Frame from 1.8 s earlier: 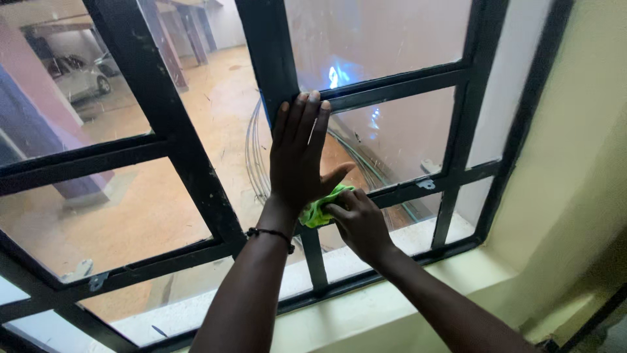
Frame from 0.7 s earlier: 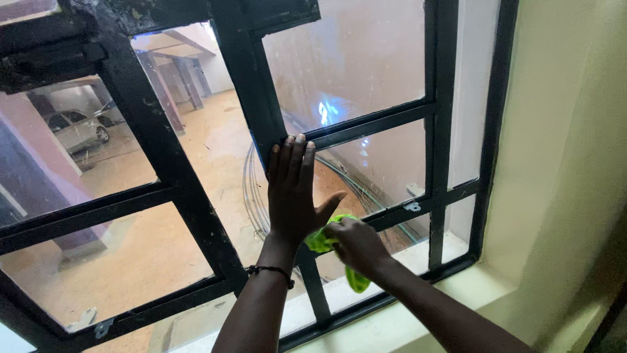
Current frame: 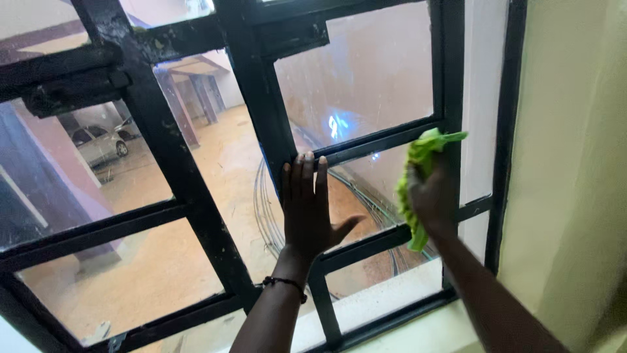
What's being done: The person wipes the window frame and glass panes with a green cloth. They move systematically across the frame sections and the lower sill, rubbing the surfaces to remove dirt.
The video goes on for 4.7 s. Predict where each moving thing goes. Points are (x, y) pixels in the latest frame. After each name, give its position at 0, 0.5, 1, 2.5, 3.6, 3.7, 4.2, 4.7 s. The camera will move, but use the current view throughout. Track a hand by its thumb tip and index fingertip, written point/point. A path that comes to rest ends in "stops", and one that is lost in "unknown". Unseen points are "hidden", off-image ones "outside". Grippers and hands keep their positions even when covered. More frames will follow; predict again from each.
green striped cloth: (419, 176) (343, 212) (421, 185) (425, 181) (344, 254) (343, 252) (361, 202) (385, 183)
left hand: (366, 216)/(322, 160) (362, 214)/(322, 159) (358, 215)/(326, 162) (358, 202)/(313, 155) (351, 189)/(308, 149) (351, 190)/(307, 150) (349, 198)/(311, 159) (355, 214)/(314, 160)
right hand: (407, 165)/(419, 155) (327, 211)/(331, 193) (417, 168)/(422, 154) (426, 164)/(429, 161) (328, 234)/(329, 226) (330, 234)/(331, 226) (363, 175)/(364, 169) (381, 167)/(389, 163)

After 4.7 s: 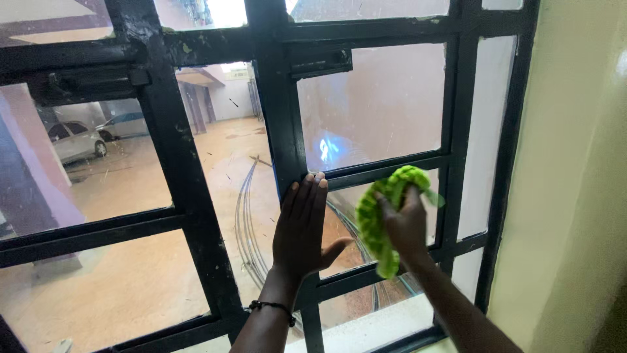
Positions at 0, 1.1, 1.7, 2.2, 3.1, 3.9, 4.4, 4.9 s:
green striped cloth: (384, 211) (405, 195) (342, 212) (333, 257) (379, 245) (333, 276) (335, 280) outside
left hand: (356, 240)/(320, 181) (352, 240)/(318, 184) (337, 236)/(325, 186) (348, 255)/(338, 188) (356, 224)/(332, 182) (332, 217)/(325, 179) (333, 214)/(327, 177) (338, 213)/(329, 174)
right hand: (381, 194)/(389, 191) (373, 192)/(391, 181) (330, 233)/(329, 210) (333, 250)/(326, 249) (383, 255)/(380, 247) (336, 294)/(335, 281) (343, 300)/(341, 283) outside

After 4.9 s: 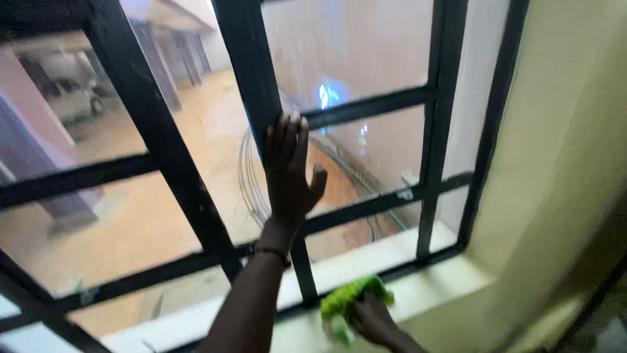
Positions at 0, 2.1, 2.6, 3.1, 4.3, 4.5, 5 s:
green striped cloth: (350, 302) (412, 309) (370, 312) (390, 318) (420, 299) (365, 325) (412, 274)
right hand: (350, 317)/(349, 303) (366, 322)/(375, 303) (347, 339)/(346, 304) (378, 334)/(381, 301) (388, 307)/(395, 286) (347, 347)/(341, 323) (403, 273)/(408, 269)

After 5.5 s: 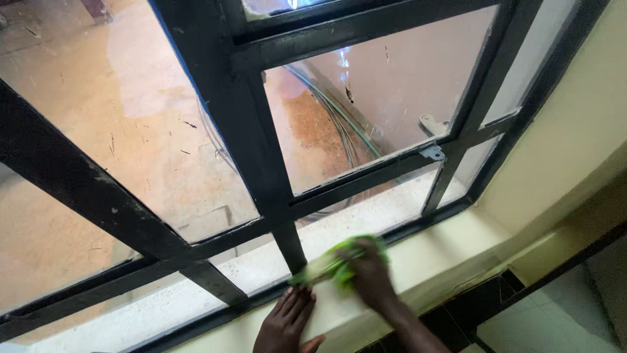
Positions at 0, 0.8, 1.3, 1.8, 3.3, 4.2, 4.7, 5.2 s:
green striped cloth: (348, 259) (424, 202) (378, 217) (474, 110) outside outside outside (524, 4)
left hand: (325, 336)/(312, 293) (299, 308)/(278, 276) (318, 247)/(297, 220) (395, 194)/(376, 154) (400, 176)/(403, 164) (416, 192)/(401, 174) (500, 86)/outside (436, 92)/(429, 12)
right hand: (354, 261)/(345, 247) (413, 210)/(423, 192) (377, 227)/(377, 207) (430, 142)/(438, 122) (601, 18)/outside outside (556, 37)/outside (450, 54)/outside

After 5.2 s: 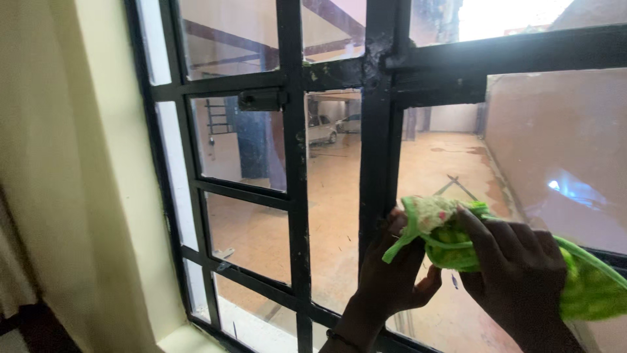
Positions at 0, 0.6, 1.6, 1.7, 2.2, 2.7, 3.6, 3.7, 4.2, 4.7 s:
green striped cloth: (500, 250) (497, 245) (508, 254) (507, 255) (512, 253) (503, 249) (503, 255) stops
left hand: (436, 265)/(429, 226) (444, 263)/(420, 221) (441, 267)/(421, 220) (440, 266)/(420, 220) (431, 258)/(419, 224) (420, 256)/(412, 224) stops
right hand: (460, 254)/(465, 210) (451, 239)/(471, 209) (450, 249)/(470, 212) stops

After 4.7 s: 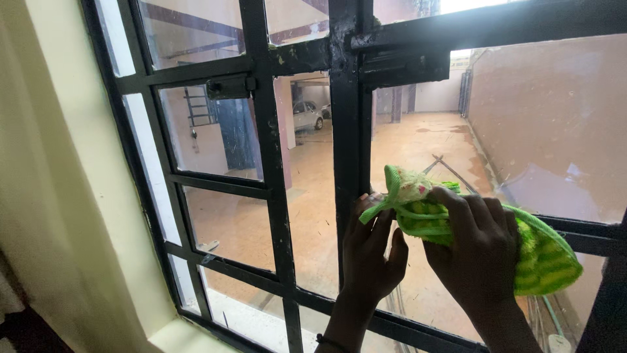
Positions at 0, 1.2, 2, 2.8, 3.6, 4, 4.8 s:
green striped cloth: (474, 229) (475, 231) (473, 231) (512, 234) (480, 146) (501, 121) (433, 151)
left hand: (398, 231)/(392, 204) (400, 235)/(396, 207) (401, 233)/(398, 204) (402, 230)/(399, 201) (408, 241)/(395, 204) stops
right hand: (427, 228)/(437, 191) (431, 232)/(440, 194) (430, 233)/(440, 194) (469, 238)/(473, 198) (437, 184)/(424, 134) (433, 161)/(439, 118) (398, 182)/(395, 144)

